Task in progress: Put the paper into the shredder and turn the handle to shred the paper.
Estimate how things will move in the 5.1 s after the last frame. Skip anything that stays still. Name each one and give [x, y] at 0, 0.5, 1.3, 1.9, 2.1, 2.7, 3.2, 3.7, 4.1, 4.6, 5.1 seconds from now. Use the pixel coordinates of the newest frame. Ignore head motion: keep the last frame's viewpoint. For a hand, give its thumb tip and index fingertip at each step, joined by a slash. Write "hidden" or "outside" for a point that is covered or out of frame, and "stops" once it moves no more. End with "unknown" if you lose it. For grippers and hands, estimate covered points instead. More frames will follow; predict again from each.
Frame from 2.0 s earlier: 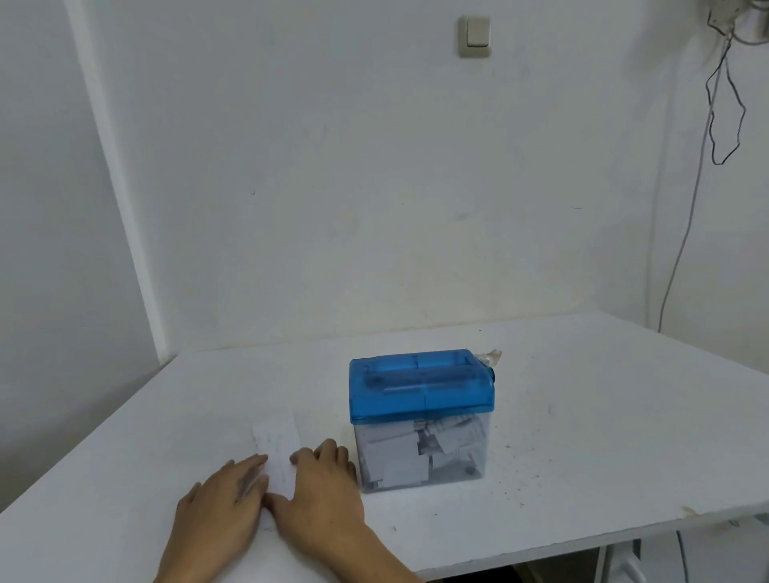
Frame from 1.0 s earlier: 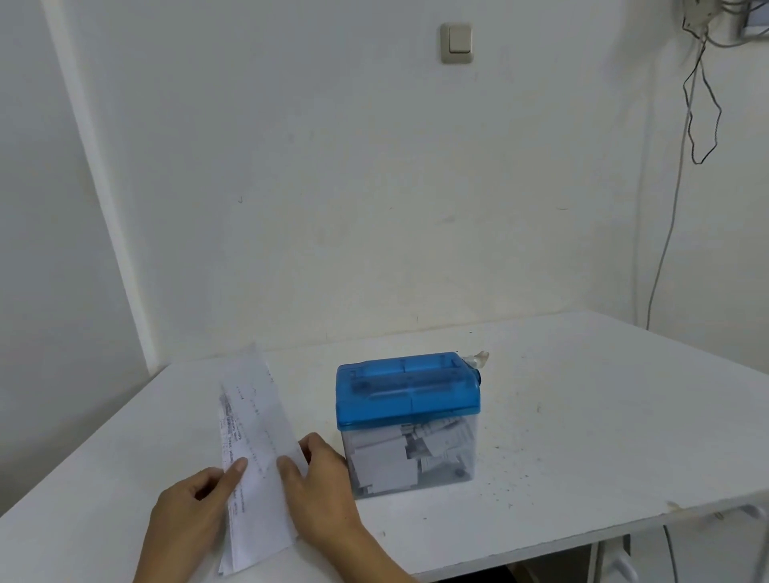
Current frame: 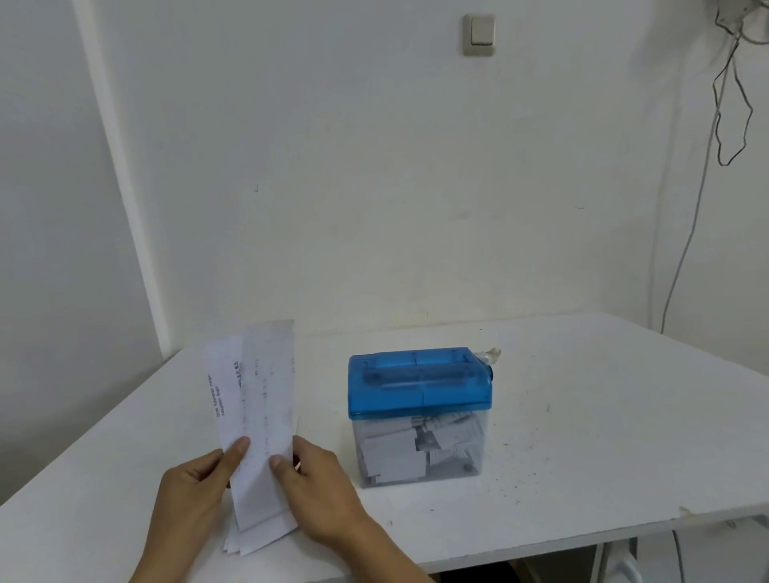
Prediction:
white paper strip with faint writing: [266, 423] [262, 427] [253, 372] [387, 329] [390, 336] [386, 342] [385, 346] [379, 352] [411, 346] stops
white paper strip with dense text: [223, 397] [261, 528] [250, 452] stops
shredder crank handle: [490, 357] [490, 357] [490, 357] hidden hidden hidden [493, 372] [500, 379] [494, 363] [516, 426] [504, 345]
left hand: [249, 441]/[258, 473] [243, 439]/[270, 457] [242, 376]/[262, 394] [380, 341]/[377, 323] [382, 349]/[378, 338] [383, 353]/[376, 334] [384, 356]/[377, 342] [422, 379]/[392, 355] [428, 391]/[397, 359] [430, 384]/[404, 362] [427, 388]/[406, 354]
right hand: [272, 448]/[267, 449] [282, 454]/[278, 432] [270, 384]/[272, 352] [401, 344]/[403, 340] [402, 348]/[408, 352] [467, 378]/[470, 350] [465, 388]/[484, 370] [468, 397]/[505, 370] [461, 315]/[490, 344] [507, 407]/[515, 436] [488, 317]/[493, 325]

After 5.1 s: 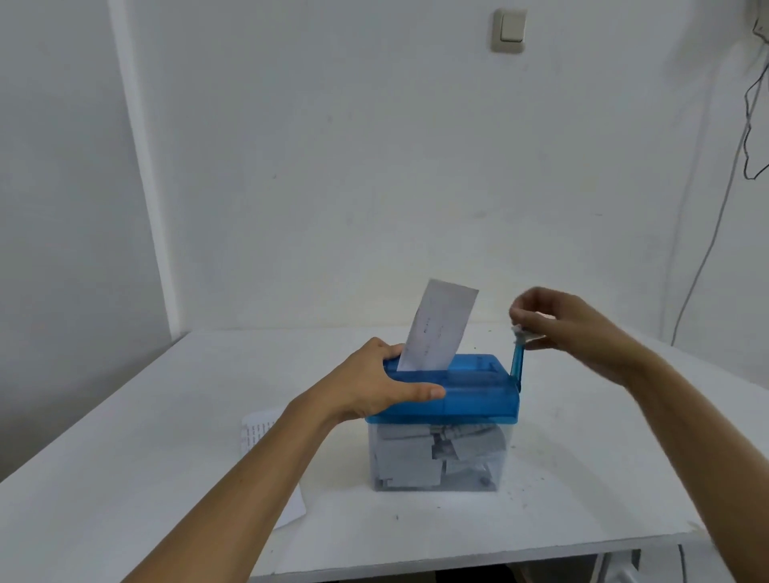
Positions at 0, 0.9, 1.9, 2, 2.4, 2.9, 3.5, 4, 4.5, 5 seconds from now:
shredder crank handle: [520, 346] [533, 409] [523, 421] [522, 423] [519, 426] [532, 382] [521, 384] [544, 406] [514, 358] [524, 423]
left hand: [442, 385]/[420, 350] [442, 383]/[413, 342] [453, 386]/[428, 349] [473, 385]/[433, 355] [475, 387]/[436, 344] [477, 391]/[440, 346] [480, 389]/[447, 353] stops
right hand: [508, 318]/[512, 326] [518, 428]/[543, 435] [494, 373]/[504, 386] [499, 385]/[495, 384] [494, 439]/[498, 417] [503, 370]/[560, 382] [487, 386]/[488, 397] [533, 418]/[546, 409] [498, 319]/[500, 347] [500, 420]/[507, 439]

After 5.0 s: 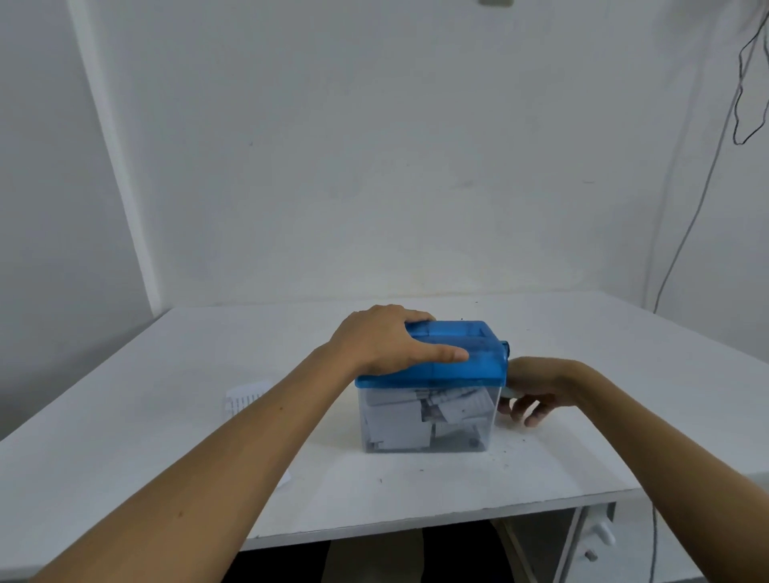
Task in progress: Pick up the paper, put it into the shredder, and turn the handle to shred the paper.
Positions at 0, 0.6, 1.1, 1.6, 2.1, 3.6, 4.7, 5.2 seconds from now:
white paper strip with dense text: [244, 402] [244, 402] [244, 402] [260, 409] [288, 415] [376, 249] [403, 308] [406, 310]
shredder crank handle: [506, 387] [509, 368] [509, 368] [509, 368] [509, 368] hidden hidden hidden
left hand: [462, 351]/[434, 318] [410, 258]/[401, 270] [241, 369]/[252, 364] [223, 404]/[228, 383] [253, 392]/[266, 413] [364, 232]/[370, 236] [394, 317]/[393, 310] [398, 316]/[399, 297]
right hand: [483, 386]/[490, 404] [430, 258]/[428, 259] [226, 428]/[286, 399] [255, 451]/[293, 404] [295, 404]/[303, 385] [393, 271]/[384, 274] [413, 306]/[426, 318] [463, 333]/[475, 306]

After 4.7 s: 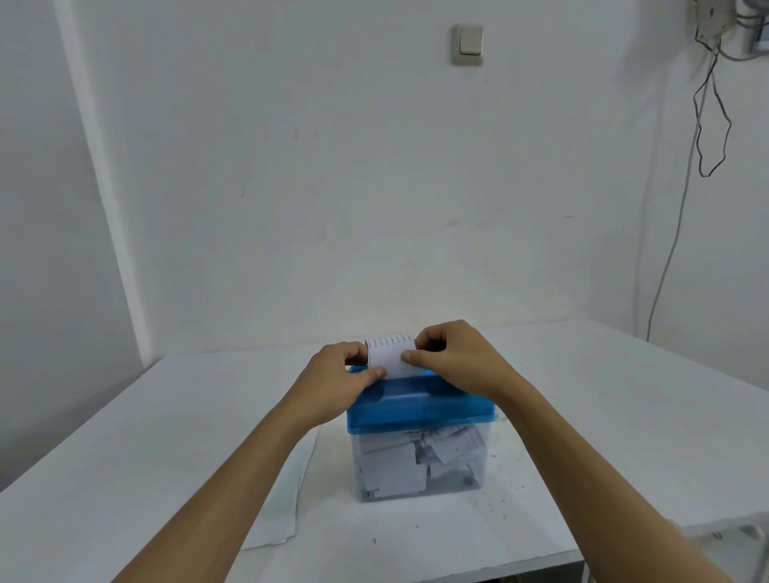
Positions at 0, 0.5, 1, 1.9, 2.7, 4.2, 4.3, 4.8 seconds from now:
white paper strip with dense text: [392, 356] [395, 358] [396, 358] [397, 364] [474, 352] stops
shredder crank handle: hidden hidden hidden [511, 419] [515, 439] [505, 373] [508, 385] [521, 420]
clear shredder with blue lid: [421, 430] [421, 430] [421, 430] [424, 429] [434, 442] stops
left hand: [383, 364]/[382, 357] [388, 363]/[389, 343] [387, 363]/[385, 344] [430, 391]/[398, 368] [440, 400]/[412, 377] [482, 410]/[432, 354] [483, 409]/[431, 346] [479, 404]/[433, 374]
right hand: [402, 352]/[416, 364] [452, 380]/[463, 350] [466, 402]/[476, 368] [483, 439]/[494, 387] [502, 403]/[508, 441] [516, 390]/[490, 357] [503, 418]/[485, 359] [517, 449]/[542, 441]

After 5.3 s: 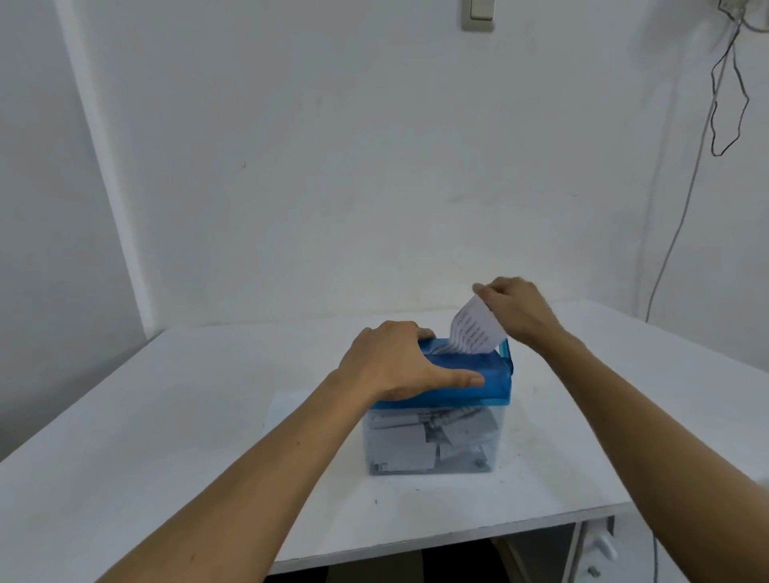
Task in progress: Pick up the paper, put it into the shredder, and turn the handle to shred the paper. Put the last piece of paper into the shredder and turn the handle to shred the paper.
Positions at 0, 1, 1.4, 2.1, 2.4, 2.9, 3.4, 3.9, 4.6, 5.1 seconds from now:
pale blue-white paper strip: [285, 406] [285, 406] [285, 406] [285, 406] [285, 406] [285, 406] [285, 406] [279, 423] [252, 410] [412, 272]
shredder crank handle: [506, 349] [516, 345] [511, 399] [508, 355] [521, 394] stops
left hand: [479, 375]/[437, 339] [485, 372]/[439, 341] [484, 371]/[430, 355] [483, 373]/[436, 347] [482, 360]/[434, 351] [338, 268]/[352, 299] [250, 354]/[273, 378] [235, 399]/[229, 405] [246, 393]/[266, 406] [415, 274]/[408, 256]
right hand: [476, 280]/[485, 310] [494, 287]/[515, 316] [495, 393]/[505, 403] [476, 335]/[487, 339] [491, 355]/[494, 358] [358, 261]/[359, 265] [257, 447]/[304, 408] [299, 441]/[301, 380] [272, 407]/[264, 430] [428, 274]/[411, 273]

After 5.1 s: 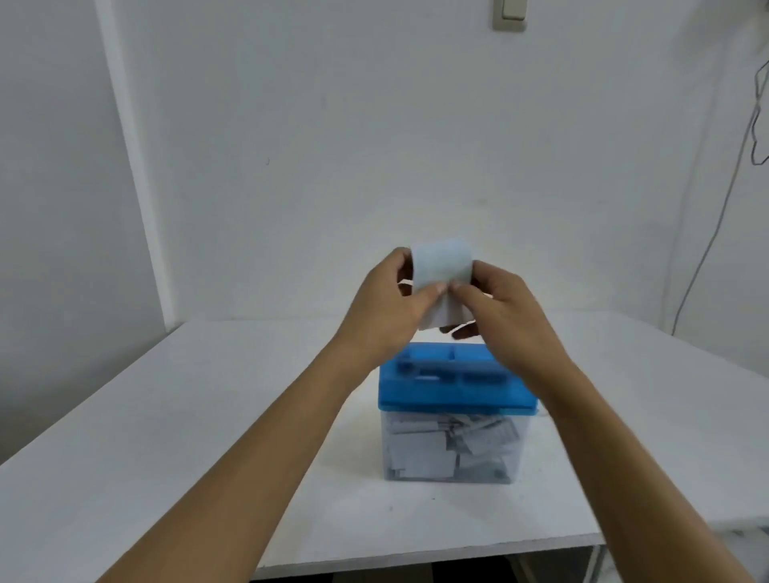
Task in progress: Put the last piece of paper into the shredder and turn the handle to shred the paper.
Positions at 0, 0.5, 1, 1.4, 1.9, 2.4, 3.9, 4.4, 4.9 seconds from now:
pale blue-white paper strip: [442, 276] [488, 327] [491, 333] [491, 335] [493, 338] [487, 341] [510, 338] stops
shredder crank handle: [545, 406] [545, 406] [545, 406] [541, 414] [536, 424] [536, 395] [549, 386] [551, 395] [554, 404]
left hand: [441, 278]/[435, 259] [469, 337]/[467, 318] [475, 347]/[479, 325] [473, 349]/[475, 328] [489, 358]/[474, 336] [511, 388]/[455, 366] [528, 401]/[478, 369] [531, 395]/[483, 366] [528, 397]/[485, 361]
right hand: [455, 278]/[437, 277] [487, 333]/[481, 323] [497, 340]/[498, 330] [524, 388]/[508, 370] [512, 399]/[520, 376] [498, 397]/[538, 353] [551, 334]/[584, 386] [517, 357]/[538, 382] [553, 383]/[572, 440]

